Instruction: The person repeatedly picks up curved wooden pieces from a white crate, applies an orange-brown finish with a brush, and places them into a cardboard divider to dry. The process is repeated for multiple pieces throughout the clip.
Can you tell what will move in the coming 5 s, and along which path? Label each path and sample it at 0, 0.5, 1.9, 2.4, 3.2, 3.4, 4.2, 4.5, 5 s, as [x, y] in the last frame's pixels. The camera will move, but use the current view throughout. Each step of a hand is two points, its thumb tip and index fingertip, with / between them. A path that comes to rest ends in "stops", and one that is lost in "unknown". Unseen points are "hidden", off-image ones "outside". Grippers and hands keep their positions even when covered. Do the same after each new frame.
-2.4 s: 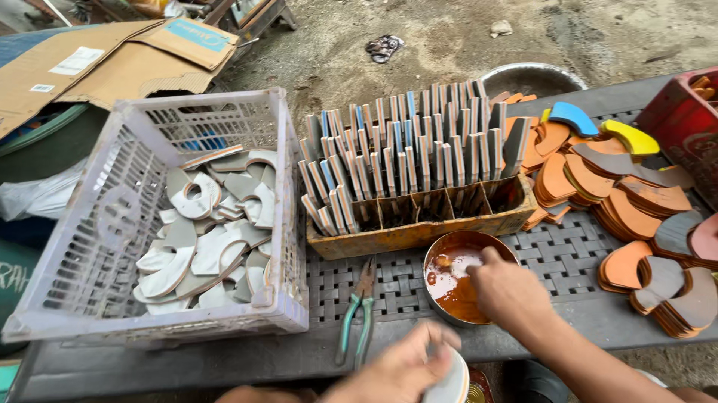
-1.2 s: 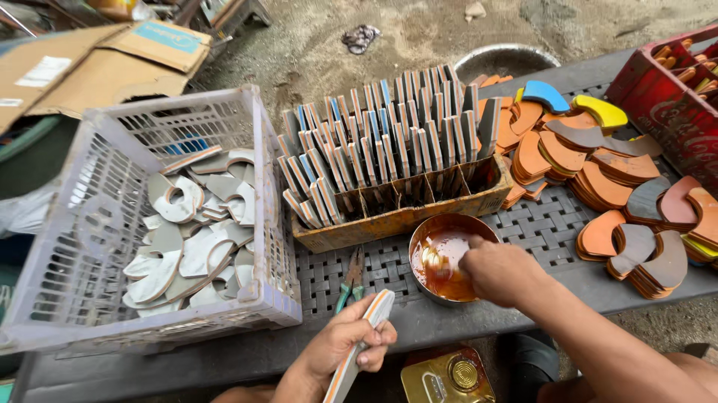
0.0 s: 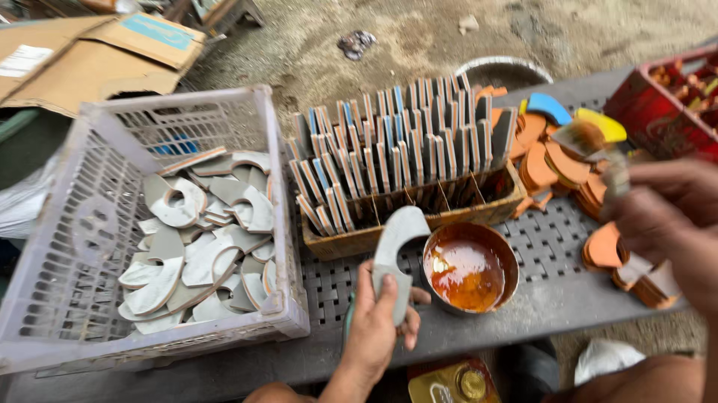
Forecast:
small glue-coated brush with blue handle: [608, 166] [452, 215] [447, 215] [487, 217] [438, 274] [438, 262] [449, 268] [448, 261] [512, 210]
curved grey layered piece with orange stripe: [389, 255] [399, 254] [377, 252] [375, 254] [400, 262] [406, 264] [403, 259] [397, 256] [399, 251]
left hand: [389, 277]/[394, 267] [414, 284]/[410, 267] [401, 283]/[389, 270] [398, 285]/[384, 266] [408, 298]/[406, 274] [411, 301]/[410, 277] [412, 292]/[409, 271] [407, 288]/[405, 269] [412, 293]/[392, 257]
right hand: [620, 206]/[604, 202] [462, 243]/[457, 220] [452, 247]/[453, 226] [493, 237]/[500, 208] [477, 283]/[457, 266] [483, 279]/[462, 260] [495, 281]/[476, 261] [469, 277]/[461, 256] [514, 230]/[518, 202]

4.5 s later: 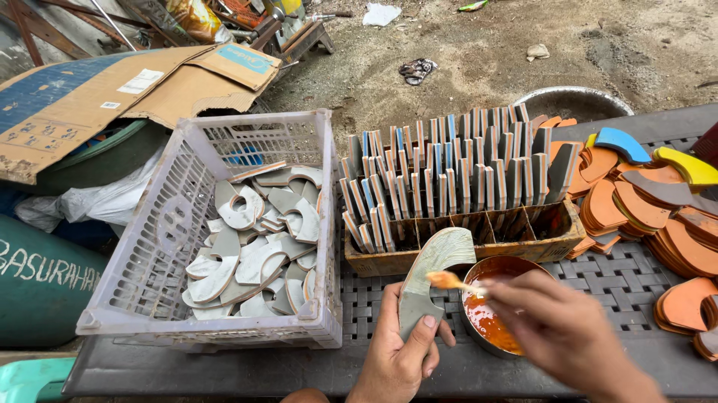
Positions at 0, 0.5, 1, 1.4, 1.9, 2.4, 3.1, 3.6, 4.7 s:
small glue-coated brush with blue handle: [471, 288] [543, 243] [475, 313] [492, 299] [513, 276] [508, 281] [492, 293] [467, 324] [481, 328]
curved grey layered piece with orange stripe: [422, 278] [423, 273] [444, 295] [446, 300] [459, 325] [454, 321] [437, 295] stops
left hand: [428, 310]/[429, 291] [432, 316]/[416, 278] [416, 331]/[414, 296] [412, 334]/[418, 301] [408, 349]/[429, 318] [409, 348]/[424, 314] [406, 333]/[408, 298] [409, 326]/[402, 294] [403, 334]/[401, 300]
right hand: [492, 307]/[485, 284] [544, 264]/[550, 236] [505, 319]/[487, 304] [522, 312]/[511, 294] [544, 300]/[533, 278] [538, 302]/[530, 279] [519, 314]/[507, 292] [497, 335]/[486, 318] [509, 348]/[490, 325]

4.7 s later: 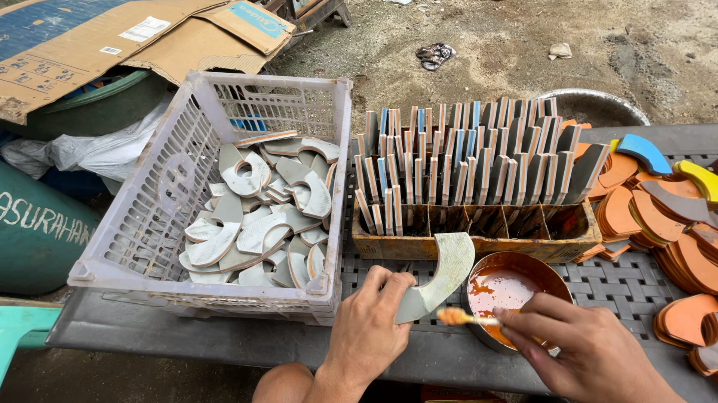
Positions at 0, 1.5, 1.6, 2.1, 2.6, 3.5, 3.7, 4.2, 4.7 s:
small glue-coated brush with blue handle: [485, 321] [629, 245] [632, 247] [641, 259] [633, 260] [596, 271] [578, 274] [537, 289] [537, 282]
curved grey layered piece with orange stripe: [442, 284] [412, 197] [411, 203] [421, 198] [426, 209] stops
curved grey layered piece with orange stripe: [265, 227] [265, 227] [265, 227] [265, 227] [265, 227] hidden hidden [318, 203] [432, 388]
left hand: [407, 318]/[410, 284] [401, 200]/[403, 161] [399, 198]/[400, 164] [420, 193]/[420, 168] [427, 217]/[425, 191] [266, 241]/[252, 220] [264, 234]/[251, 211] [241, 201]/[259, 168] [441, 401]/[440, 379]
right hand: [511, 343]/[494, 319] [634, 264]/[639, 238] [642, 267]/[647, 241] [648, 278]/[657, 256] [643, 276]/[646, 251] [603, 283]/[604, 263] [591, 292]/[589, 271] [554, 304]/[554, 295] [556, 308]/[546, 300]

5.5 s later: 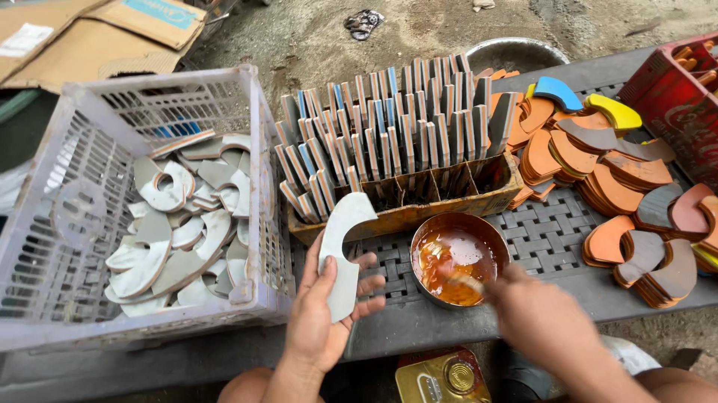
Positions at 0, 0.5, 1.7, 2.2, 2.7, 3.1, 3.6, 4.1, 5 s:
small glue-coated brush with blue handle: [471, 283] [468, 291] [419, 248] [409, 253] [453, 222] [412, 262] [421, 287] [441, 284] [413, 283]
curved grey layered piece with orange stripe: [337, 249] [334, 251] [376, 265] [363, 259] [361, 261] [377, 266] [392, 271] [395, 272] [374, 265]
left hand: [331, 263]/[334, 229] [336, 268]/[345, 263] [387, 292]/[383, 280] [378, 289]/[375, 279] [376, 288]/[373, 278] [381, 298]/[380, 284] [390, 306]/[393, 288] [394, 310]/[394, 292] [378, 299]/[379, 282]
right hand: [494, 298]/[493, 294] [498, 303]/[493, 307] [441, 273]/[430, 242] [429, 277]/[427, 245] [449, 251]/[452, 229] [445, 287]/[424, 260] [470, 303]/[438, 277] [477, 299]/[447, 276] [466, 298]/[436, 274]

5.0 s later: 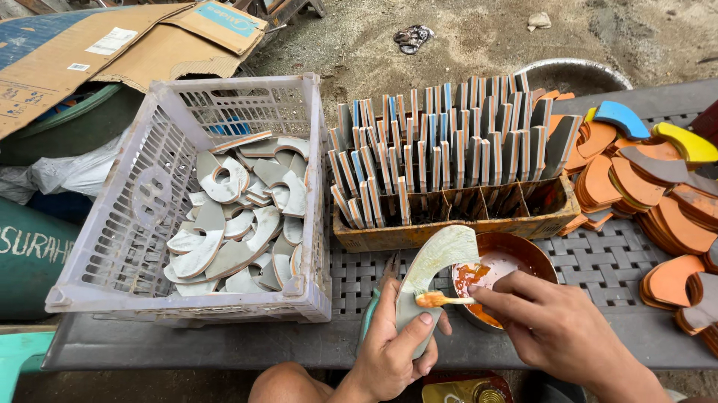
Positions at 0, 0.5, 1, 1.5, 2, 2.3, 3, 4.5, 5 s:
small glue-coated brush with blue handle: [460, 300] [454, 282] [464, 248] [491, 256] [511, 255] [526, 249] [512, 269] [474, 298] [463, 302]
curved grey layered piece with orange stripe: [420, 278] [409, 269] [402, 266] [442, 287] [439, 286] [447, 297] [458, 317] [432, 286] [438, 286]
left hand: [426, 312]/[425, 295] [419, 307]/[416, 291] [419, 308]/[413, 296] [413, 317]/[410, 288] [404, 316]/[408, 285] [403, 320]/[410, 292] [402, 335]/[421, 313] [391, 319]/[391, 286] [386, 318]/[392, 286]
right hand: [515, 321]/[485, 293] [478, 307]/[466, 278] [479, 276]/[473, 251] [530, 281]/[514, 255] [536, 289]/[519, 256] [552, 282]/[545, 258] [550, 295]/[537, 271] [507, 326]/[486, 297] [510, 331]/[483, 303]

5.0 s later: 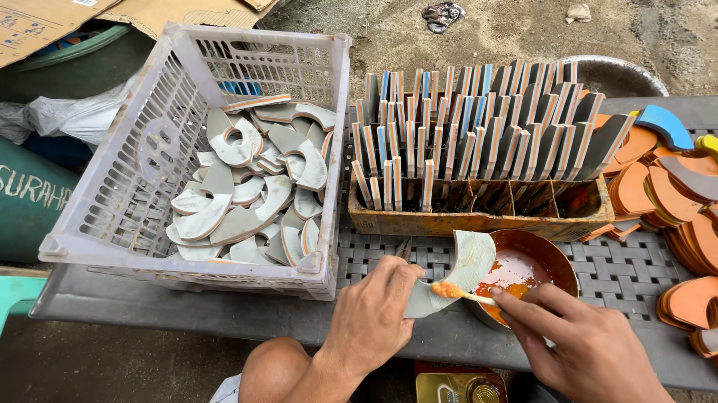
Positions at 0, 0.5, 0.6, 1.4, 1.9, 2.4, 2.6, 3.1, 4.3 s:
small glue-coated brush with blue handle: [480, 299] [481, 326] [492, 304] [624, 236] [631, 248] [620, 250] [616, 251] [608, 254] [594, 253]
curved grey layered piece with orange stripe: [460, 280] [448, 278] [452, 276] [406, 203] [409, 184] stops
left hand: [400, 305]/[412, 274] [400, 301]/[408, 271] [401, 302]/[407, 272] [387, 226]/[364, 186] [411, 174]/[428, 126] [421, 169]/[440, 134] [419, 169]/[431, 137] [419, 168]/[429, 146] [410, 174]/[421, 152]
right hand: [527, 334]/[503, 303] [518, 344]/[494, 314] [525, 334]/[504, 302] [630, 258]/[632, 238] [641, 267]/[636, 244] [634, 271]/[632, 242] [632, 278]/[633, 248] [621, 279]/[623, 252] [605, 273]/[610, 254]

